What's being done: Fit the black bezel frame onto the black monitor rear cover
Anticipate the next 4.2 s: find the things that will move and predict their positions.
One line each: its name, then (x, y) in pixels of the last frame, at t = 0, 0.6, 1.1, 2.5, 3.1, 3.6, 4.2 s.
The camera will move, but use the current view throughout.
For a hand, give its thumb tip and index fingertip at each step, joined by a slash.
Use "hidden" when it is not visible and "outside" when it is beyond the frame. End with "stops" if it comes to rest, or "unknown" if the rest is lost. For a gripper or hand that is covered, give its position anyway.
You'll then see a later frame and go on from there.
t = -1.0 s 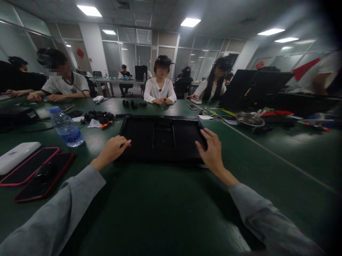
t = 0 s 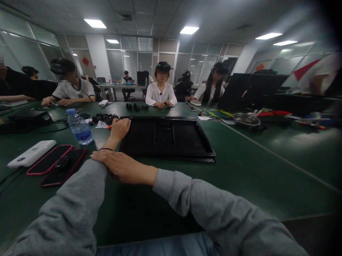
black rectangular bezel frame: (164, 136) (164, 136) (156, 134) stops
black monitor rear cover: (164, 137) (164, 137) (157, 136) stops
left hand: (130, 122)/(130, 124) (131, 135)/(128, 134) (124, 140)/(123, 141) (120, 143)/(118, 137) stops
right hand: (109, 169)/(92, 157) (205, 138)/(210, 129) (196, 139)/(196, 135) (198, 143)/(199, 140) (197, 141)/(198, 137) stops

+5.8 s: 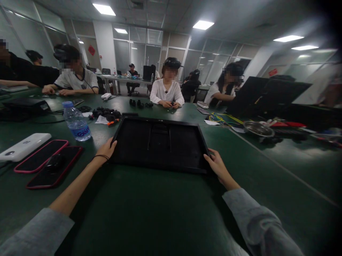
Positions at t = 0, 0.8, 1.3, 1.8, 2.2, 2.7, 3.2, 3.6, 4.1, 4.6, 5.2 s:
black rectangular bezel frame: (160, 142) hidden hidden (252, 146) (258, 122) (170, 128) (160, 134) (163, 131) (164, 131) (160, 143) (160, 143)
black monitor rear cover: (160, 144) hidden hidden (246, 147) stops
left hand: (116, 142)/(115, 138) (116, 140)/(119, 142) (117, 140)/(120, 142) (117, 141)/(120, 143) (117, 141)/(120, 143) (117, 136)/(112, 132) (120, 139)/(117, 142) (118, 138)/(117, 139) (118, 142)/(116, 137) (119, 146)/(117, 142) (119, 146)/(117, 142)

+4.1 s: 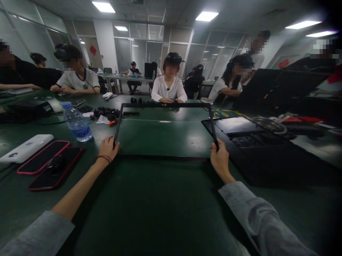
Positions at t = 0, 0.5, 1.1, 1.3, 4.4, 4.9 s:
black rectangular bezel frame: (166, 129) (162, 142) (161, 143) (161, 143) (172, 125) (168, 128)
black monitor rear cover: (256, 146) (256, 146) (256, 146) (256, 146) (219, 140) (162, 137)
left hand: (118, 143)/(116, 138) (119, 146)/(118, 142) (119, 146)/(118, 142) (119, 146)/(119, 142) (131, 146)/(129, 144) (133, 148)/(129, 144)
right hand: (214, 144)/(214, 139) (207, 149)/(205, 148) (206, 151)/(206, 147) (206, 151)/(206, 148) (232, 168)/(264, 167) (203, 146)/(203, 138)

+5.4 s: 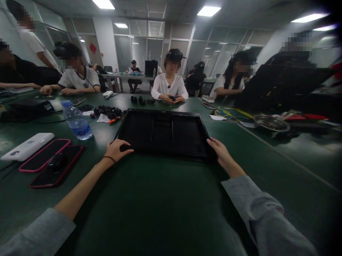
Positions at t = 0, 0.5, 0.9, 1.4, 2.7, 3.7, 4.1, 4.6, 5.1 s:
left hand: (132, 150)/(129, 147) (123, 141)/(119, 134) (122, 142)/(120, 138) stops

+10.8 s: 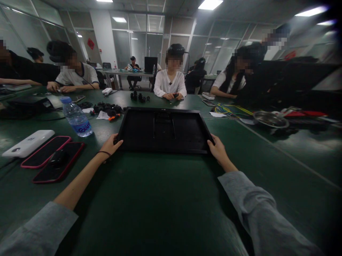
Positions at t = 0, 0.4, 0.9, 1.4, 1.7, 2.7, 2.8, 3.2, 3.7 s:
right hand: (207, 140)/(209, 134) (206, 139)/(208, 132) (207, 140)/(208, 134) (207, 140)/(208, 134) (207, 140)/(208, 134) (206, 140)/(207, 134) (206, 140)/(207, 135) (205, 148)/(209, 141) (205, 145)/(208, 137)

